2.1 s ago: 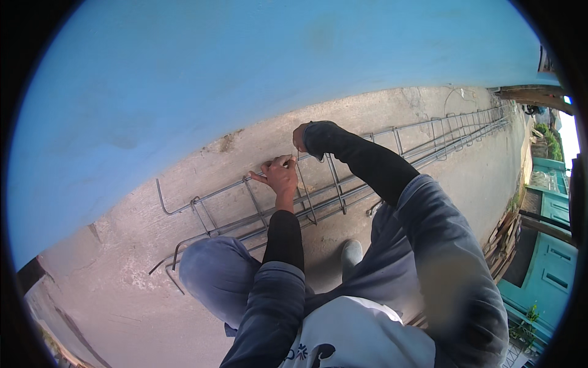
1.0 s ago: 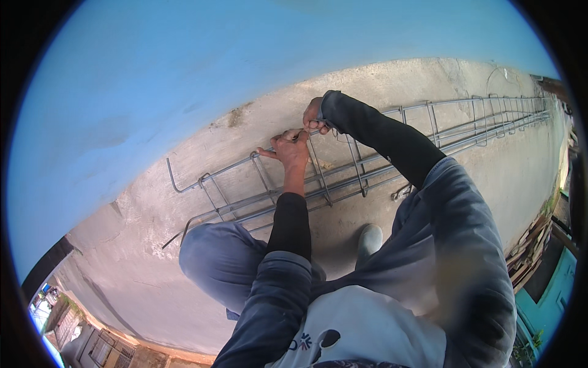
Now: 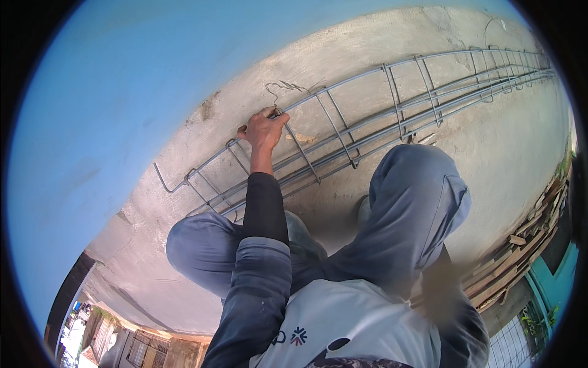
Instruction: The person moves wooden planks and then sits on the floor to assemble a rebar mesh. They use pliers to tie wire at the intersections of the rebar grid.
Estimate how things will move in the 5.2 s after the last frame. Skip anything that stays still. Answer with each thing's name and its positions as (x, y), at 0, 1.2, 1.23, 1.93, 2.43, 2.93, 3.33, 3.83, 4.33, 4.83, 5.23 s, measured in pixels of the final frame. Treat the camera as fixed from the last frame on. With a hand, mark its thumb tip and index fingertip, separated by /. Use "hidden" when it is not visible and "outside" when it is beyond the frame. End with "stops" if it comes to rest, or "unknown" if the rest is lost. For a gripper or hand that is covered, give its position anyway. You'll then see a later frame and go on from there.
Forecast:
metal pliers with orange marks: hidden (293, 144) (290, 144) (293, 142) (293, 149) (380, 71) (359, 75) (335, 87) (333, 123) (332, 132) (319, 78)
thin bent tie wire: (284, 88) (299, 77) (297, 76) (303, 75) (308, 75) (306, 84) (297, 84) stops
left hand: (288, 119)/(275, 112) (295, 114)/(284, 107) (295, 114)/(283, 107) (294, 114)/(288, 115) (296, 112)/(289, 116) (296, 117)/(288, 119) (293, 117)/(284, 112) (278, 113)/(265, 107) (266, 116)/(265, 113) (283, 112)/(278, 113) (288, 116)/(278, 117)
right hand: (417, 211)/(421, 203) (319, 153)/(313, 139) (317, 152)/(312, 139) (310, 154)/(310, 144) (320, 169)/(313, 151) (394, 101)/(394, 103) (366, 85)/(363, 78) (358, 99)/(346, 84) (345, 137)/(338, 130) (344, 151)/(342, 140) (353, 72)/(318, 71)

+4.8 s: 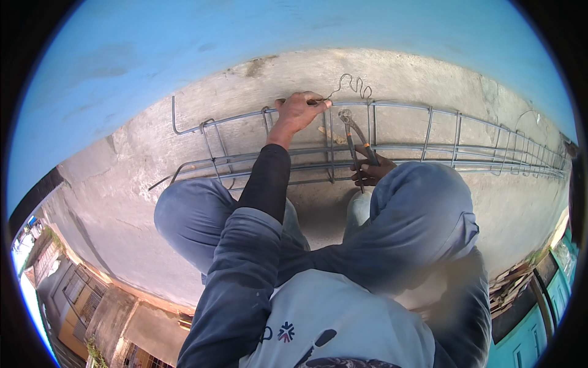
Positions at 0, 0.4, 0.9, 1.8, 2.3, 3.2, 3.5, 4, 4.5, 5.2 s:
metal pliers with orange marks: (356, 142) (377, 92) (360, 83) (362, 86) (386, 106) (373, 92) (382, 107) (379, 108) (372, 127) (371, 102)
thin bent tie wire: (352, 86) (350, 85) (351, 82) (350, 71) (360, 85) (378, 112) (373, 133) (368, 136) hidden hidden
left hand: (330, 105)/(321, 103) (332, 110)/(318, 106) (334, 108)/(321, 105) (335, 109)/(322, 106) (377, 107)/(375, 82) (363, 96)/(366, 77) (365, 106)/(372, 94) (366, 106)/(369, 97) (358, 119)/(366, 110) (361, 104)/(363, 93)
right hand: (362, 164)/(361, 152) (408, 101)/(380, 85) (401, 77)/(365, 72) (388, 83)/(383, 76) (388, 114)/(402, 114) (393, 97)/(400, 89) (391, 120)/(405, 123) (383, 116)/(394, 126) (373, 139)/(377, 148) (385, 108)/(381, 91)

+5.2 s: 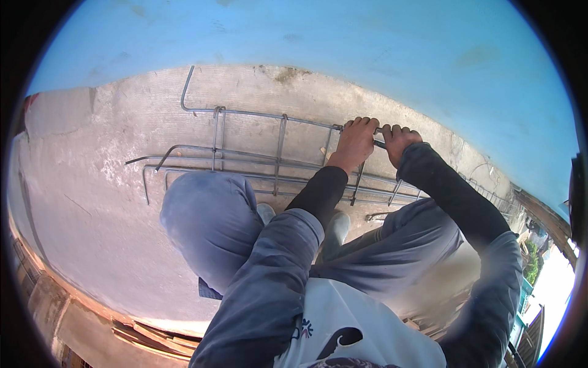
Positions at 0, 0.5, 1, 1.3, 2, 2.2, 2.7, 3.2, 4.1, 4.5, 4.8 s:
metal pliers with orange marks: (379, 138) (357, 139) hidden hidden hidden hidden (375, 141) (378, 144) (380, 145) (370, 137) (377, 152)
thin bent tie wire: hidden (348, 140) (375, 130) (393, 123) (372, 135) (366, 138) (352, 146) (364, 149) (368, 146) (368, 155) (363, 151)
left hand: (370, 138)/(374, 129) (381, 156)/(381, 149) (380, 143)/(382, 124) (385, 144)/(391, 120) (384, 138)/(384, 120) (372, 141)/(376, 122) (333, 123)/(340, 134) (350, 124)/(368, 126) (351, 127)/(364, 125) (351, 122)/(362, 132) (364, 132)/(369, 139)
right hand: (389, 146)/(390, 132) (384, 163)/(384, 167) (390, 149)/(391, 141) (392, 159)/(386, 158) (387, 139)/(389, 132) (392, 145)/(394, 141) (384, 144)/(389, 156) (385, 150)/(393, 166) (382, 151)/(394, 166) (385, 148)/(394, 150) (386, 159)/(386, 164)

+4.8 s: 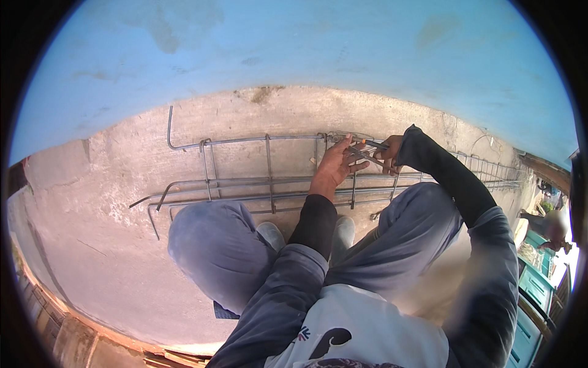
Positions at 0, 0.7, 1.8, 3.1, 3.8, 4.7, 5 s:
metal pliers with orange marks: (367, 151) (363, 143) (362, 153) (374, 118) hidden (376, 126) (376, 126)
thin bent tie wire: (352, 154) (326, 115) (330, 121) (342, 149) (351, 100) (357, 106) (335, 91)
left hand: (348, 134)/(355, 139) (322, 116)/(327, 120) (325, 117)/(324, 120) (340, 139)/(333, 142) (356, 101)/(350, 108) (372, 119)/(366, 115) (345, 88)/(348, 97)
right hand: (376, 156)/(378, 161) (388, 156)/(371, 142) (373, 164)/(366, 162) (387, 137)/(382, 127) (365, 104)/(351, 118) (364, 111)/(350, 127) (371, 109)/(345, 132)

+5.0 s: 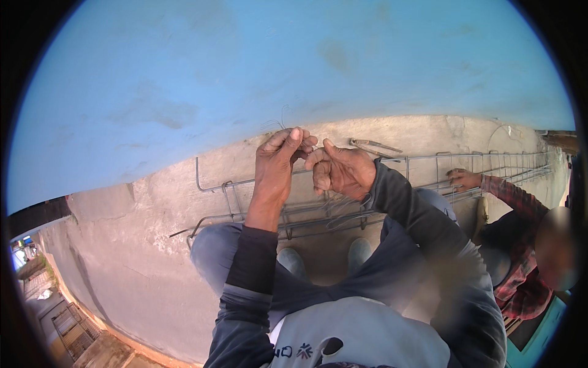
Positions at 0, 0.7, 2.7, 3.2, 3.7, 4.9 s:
thin bent tie wire: (292, 134) (292, 129) (304, 133) (286, 129) (291, 134) (304, 137)
left hand: (297, 130)/(306, 135) (296, 124)/(302, 128) (302, 121)/(301, 127) (273, 124)/(282, 118) (269, 128)/(280, 128) (300, 123)/(300, 138)
right hand: (328, 140)/(307, 165) (306, 158)/(296, 168) (306, 138)/(297, 140) (294, 134)/(288, 147) (296, 144)/(293, 158) (309, 141)/(302, 143)

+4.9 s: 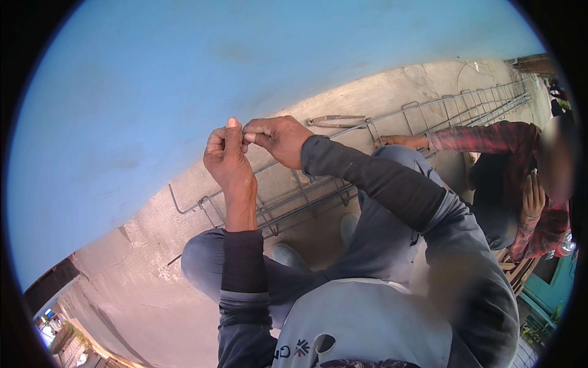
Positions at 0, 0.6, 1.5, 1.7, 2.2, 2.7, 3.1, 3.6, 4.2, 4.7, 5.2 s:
thin bent tie wire: (243, 132) (291, 53) hidden hidden hidden hidden hidden hidden hidden hidden hidden
left hand: (233, 120)/(239, 135) (297, 139)/(294, 131) (330, 153)/(324, 138) (326, 152)/(320, 137) (336, 150)/(326, 138) (339, 147)/(327, 137) (342, 145)/(330, 136) (338, 142)/(323, 134) (327, 141)/(315, 137) (324, 141)/(317, 140) (331, 139)/(325, 142)
right hand: (249, 135)/(246, 138) (307, 66)/(304, 61) (364, 172)/(361, 176) (373, 160)/(367, 163) (458, 94)/(456, 94) (352, 187)/(353, 189) (354, 193)/(355, 194) (351, 196)/(352, 198) (360, 197)/(360, 198) (372, 197)/(371, 198) (379, 203)/(378, 205)

